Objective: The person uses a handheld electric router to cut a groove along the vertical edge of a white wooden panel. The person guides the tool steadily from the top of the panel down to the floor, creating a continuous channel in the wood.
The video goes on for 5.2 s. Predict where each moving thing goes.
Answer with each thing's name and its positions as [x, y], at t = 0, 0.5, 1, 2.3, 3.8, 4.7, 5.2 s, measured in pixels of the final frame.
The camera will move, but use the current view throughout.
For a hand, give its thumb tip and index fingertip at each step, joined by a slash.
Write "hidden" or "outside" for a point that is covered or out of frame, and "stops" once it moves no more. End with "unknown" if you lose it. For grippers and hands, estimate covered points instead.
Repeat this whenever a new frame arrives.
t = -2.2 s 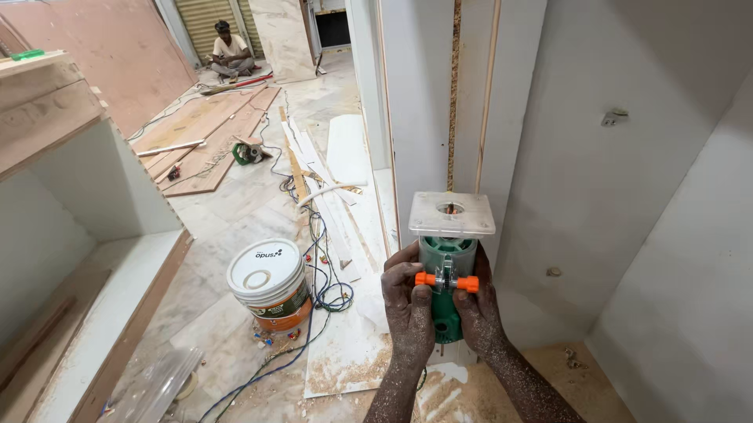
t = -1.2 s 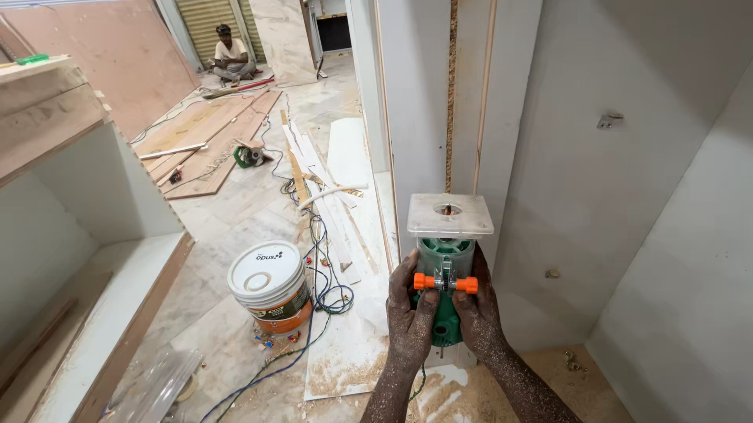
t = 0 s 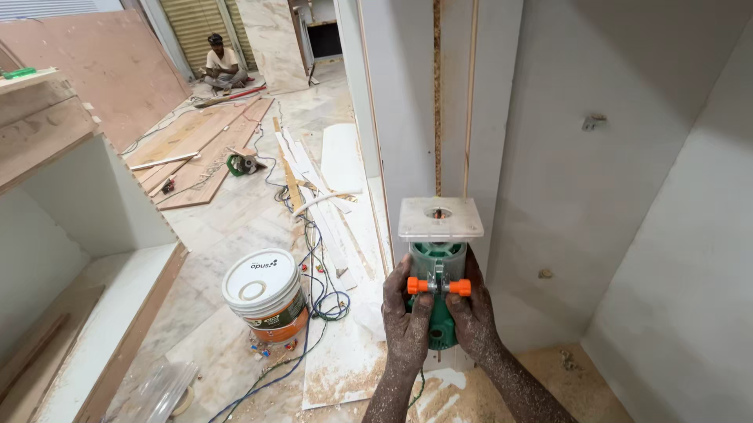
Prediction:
green handheld electric router: [439, 278] [438, 277] [444, 272] [469, 250] [470, 265] stops
left hand: [427, 294]/[407, 261] [427, 294]/[407, 261] [428, 289]/[410, 256] [448, 248]/[439, 257] [446, 248]/[437, 274] [434, 236]/[434, 273] [436, 233]/[433, 279]
right hand: [452, 288]/[464, 244] [452, 288]/[464, 245] [458, 283]/[466, 242] [488, 255]/[491, 221] [484, 272]/[499, 227] [480, 271]/[498, 226] [480, 271]/[504, 223]

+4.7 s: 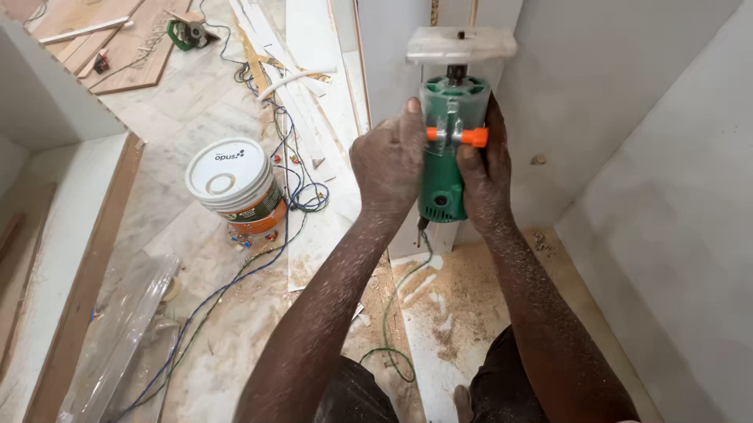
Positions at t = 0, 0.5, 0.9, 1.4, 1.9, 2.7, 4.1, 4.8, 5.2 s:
left hand: [415, 103]/[413, 150] [417, 98]/[412, 155] [416, 103]/[412, 163] [414, 110]/[415, 156] [426, 143]/[412, 126] [410, 140]/[404, 117] [401, 153]/[394, 157] [414, 143]/[403, 133] [408, 156]/[402, 151]
right hand: [465, 144]/[488, 94] [466, 142]/[496, 89] [459, 142]/[494, 91] [466, 145]/[487, 95] [478, 133]/[495, 83] [462, 140]/[480, 91] [458, 144]/[471, 91] [465, 136]/[482, 90] [458, 143]/[481, 90]

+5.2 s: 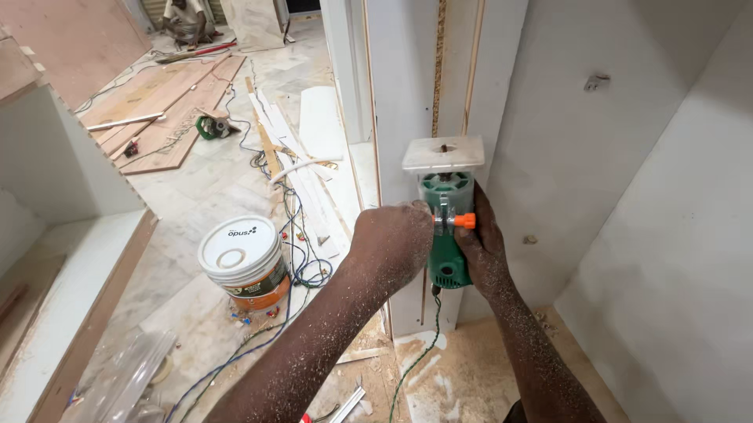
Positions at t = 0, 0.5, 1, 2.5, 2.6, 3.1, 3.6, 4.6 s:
green handheld electric router: [447, 219] [450, 218] [452, 217] [447, 218] [447, 217] [439, 222] [322, 312] outside
left hand: [414, 234]/[410, 230] [416, 233]/[413, 222] [419, 233]/[414, 215] [413, 233]/[407, 222] [414, 233]/[407, 220] [423, 246]/[402, 213] [362, 348]/[316, 315] outside
right hand: [457, 224]/[474, 180] [460, 223]/[474, 180] [463, 222]/[478, 181] [457, 221]/[475, 180] [456, 222]/[474, 180] [452, 226]/[462, 183] [323, 325]/[332, 281] outside

